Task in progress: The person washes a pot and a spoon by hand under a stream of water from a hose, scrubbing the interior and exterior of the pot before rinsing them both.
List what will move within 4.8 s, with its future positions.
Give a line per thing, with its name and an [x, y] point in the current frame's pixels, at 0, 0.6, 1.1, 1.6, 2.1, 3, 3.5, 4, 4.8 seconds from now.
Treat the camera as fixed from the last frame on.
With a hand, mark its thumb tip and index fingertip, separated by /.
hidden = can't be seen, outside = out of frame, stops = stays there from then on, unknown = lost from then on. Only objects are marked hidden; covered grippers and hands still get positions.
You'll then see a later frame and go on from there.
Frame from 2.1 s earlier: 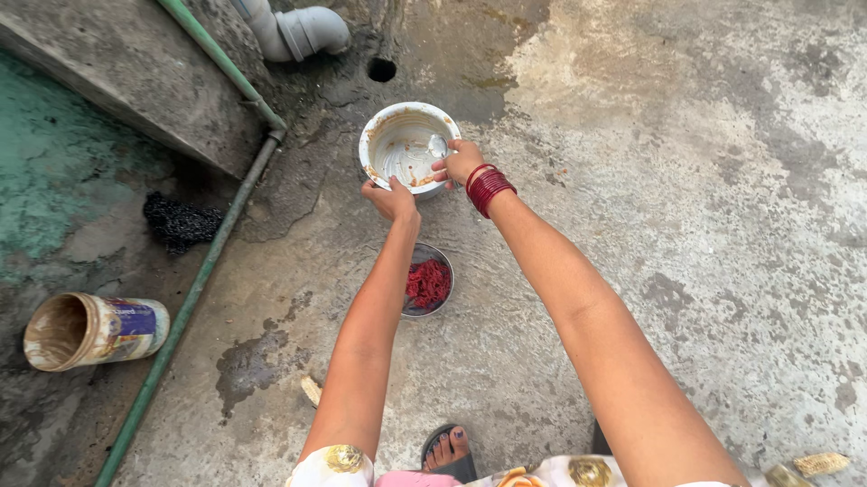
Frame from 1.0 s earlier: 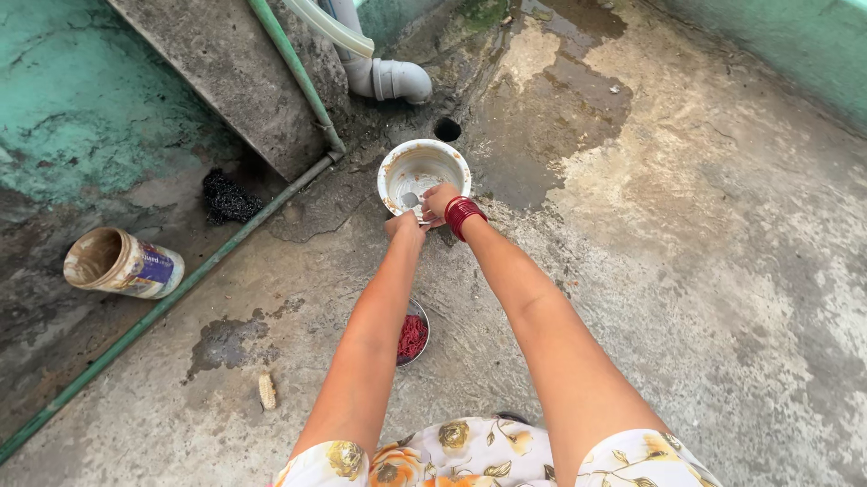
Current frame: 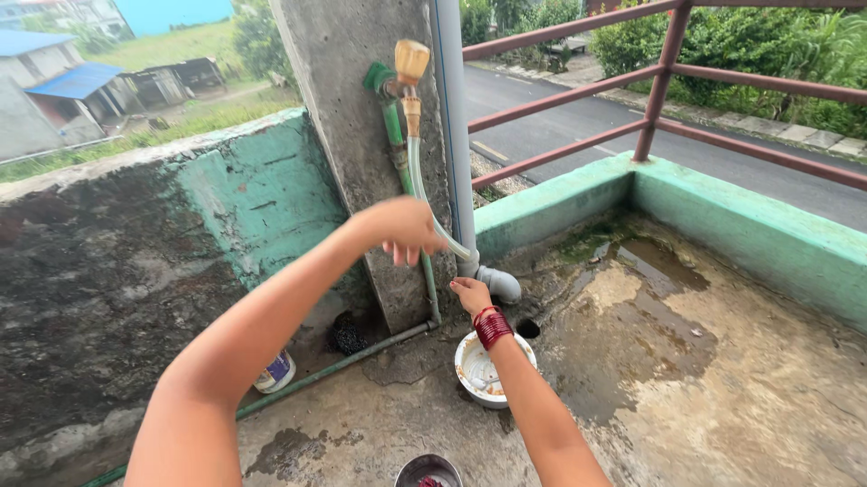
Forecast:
metal spoon: [486, 380] [486, 380] [486, 380] [486, 380] [486, 380] [486, 380] [486, 380] [479, 361] [473, 347]
orange plastic tap handle: [412, 60] [414, 17] hidden hidden hidden hidden hidden hidden hidden
left hand: [443, 246]/[424, 254] [416, 23]/outside [415, 9]/outside unknown
right hand: [448, 278]/[449, 274] [451, 244]/[451, 241] [464, 237]/[462, 236] [472, 267]/[471, 271] [497, 288]/[489, 293] [478, 259]/[469, 274] [479, 270]/[480, 273] [471, 343]/[472, 337] [473, 365]/[481, 352]

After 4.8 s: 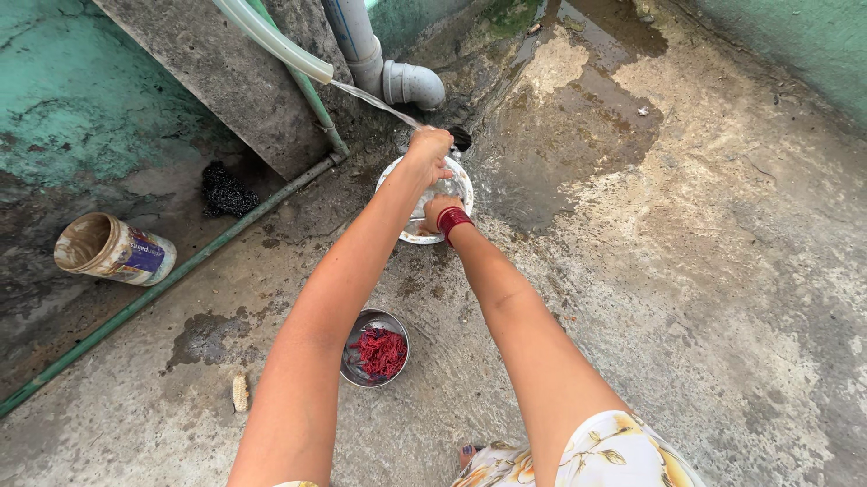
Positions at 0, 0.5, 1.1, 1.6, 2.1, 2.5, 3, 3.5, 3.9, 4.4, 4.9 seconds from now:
aluminium pot: [424, 198] [424, 198] [424, 198] [424, 198] [423, 194] [452, 171] [490, 140] [507, 90] [498, 28] [484, 5] [479, 151]
metal spoon: [419, 219] [461, 164] [442, 139] [449, 150] [464, 171] [421, 223] [435, 243] stops
left hand: [452, 138]/[452, 136] [454, 142]/[453, 145] [444, 143]/[440, 152] [458, 137]/[464, 141] [467, 157]/[458, 149] [430, 228]/[417, 224] [470, 189]/[468, 185] [495, 173]/[488, 162] [508, 176]/[492, 164] [501, 169]/[487, 156] [472, 160]/[473, 149]
right hand: [424, 226]/[431, 209] [454, 194]/[454, 193] [443, 146]/[435, 146] [472, 195]/[468, 199] [458, 196]/[462, 188] [482, 164]/[485, 150] [518, 136]/[522, 115] [512, 94]/[519, 65] [501, 61]/[496, 27] [488, 56]/[470, 35] [520, 145]/[524, 130]

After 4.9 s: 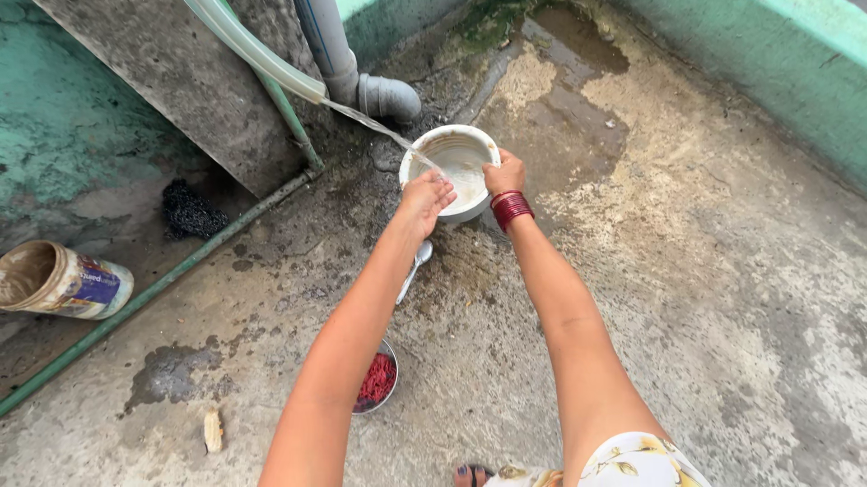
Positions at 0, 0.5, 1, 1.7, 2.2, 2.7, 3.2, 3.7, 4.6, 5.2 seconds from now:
aluminium pot: [451, 172] [451, 219] [460, 215] [457, 210] [479, 185] [460, 187] [469, 184] [472, 180] [473, 181] [459, 187]
left hand: [443, 180]/[443, 168] [445, 153]/[453, 155] [444, 174]/[455, 169] [453, 186]/[457, 187] [487, 231]/[492, 225] [470, 214]/[464, 204] [468, 191]/[467, 174] [491, 190]/[487, 156] [495, 211]/[497, 188] [457, 218]/[468, 205]
right hand: [489, 163]/[493, 148] [473, 196]/[476, 188] [425, 209]/[429, 200] [474, 202]/[497, 175] [500, 180]/[487, 159] [486, 172]/[470, 153] [505, 167]/[488, 142] [508, 161]/[491, 137] [512, 163]/[495, 137] [486, 168]/[467, 146]

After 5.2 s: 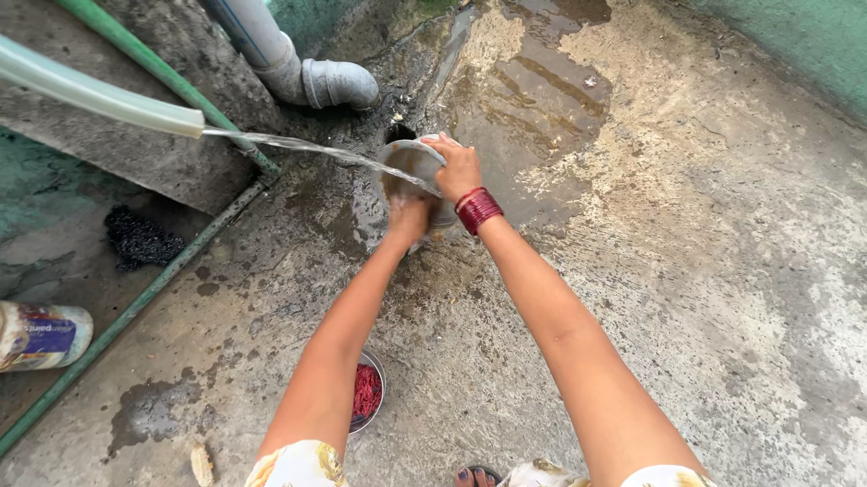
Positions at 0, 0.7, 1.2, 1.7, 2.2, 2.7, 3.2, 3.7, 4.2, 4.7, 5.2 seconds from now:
metal spoon: [377, 287] [377, 287] [377, 287] [377, 287] [377, 287] [377, 287] [377, 287] [377, 287] [377, 287] [354, 275] [340, 267]
left hand: [425, 215]/[436, 198] [409, 209]/[416, 202] [443, 203]/[442, 176] [448, 216]/[448, 210] [453, 175]/[430, 150] [413, 194]/[411, 177] [389, 216]/[393, 204] [405, 222]/[408, 216] [406, 199]/[412, 168] [403, 209]/[401, 196] [355, 261]/[343, 250]
right hand: [445, 165]/[420, 143] [432, 165]/[408, 142] [446, 165]/[423, 140] [451, 167]/[428, 142] [448, 169]/[422, 145] [441, 167]/[414, 146] [447, 161]/[424, 137] [454, 156]/[443, 132] [436, 167]/[415, 141] [448, 162]/[434, 136] [452, 158]/[446, 138]

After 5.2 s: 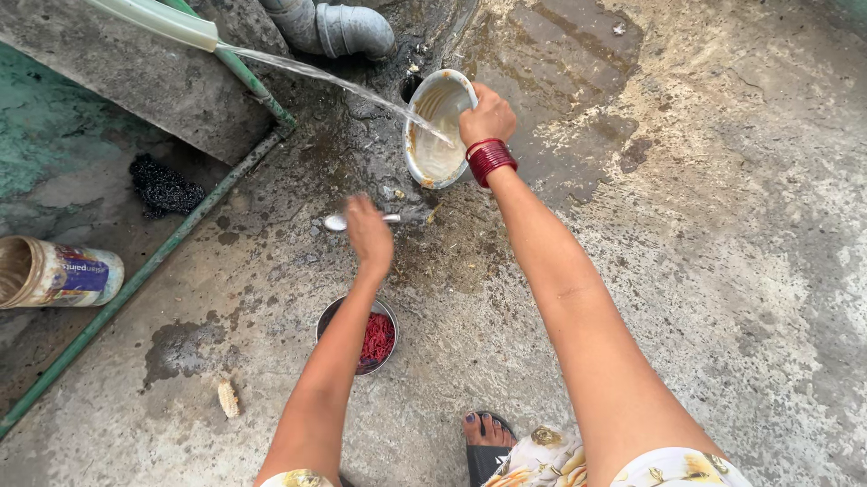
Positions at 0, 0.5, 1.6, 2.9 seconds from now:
aluminium pot: [440, 129] [455, 50] [487, 78] [442, 166]
left hand: [375, 218]/[362, 207] [448, 189]/[448, 163] [455, 199]/[456, 166] [421, 114]/[421, 108]
right hand: [476, 109]/[470, 88] [460, 53]/[446, 22] [513, 51]/[495, 24] [443, 97]/[440, 115]

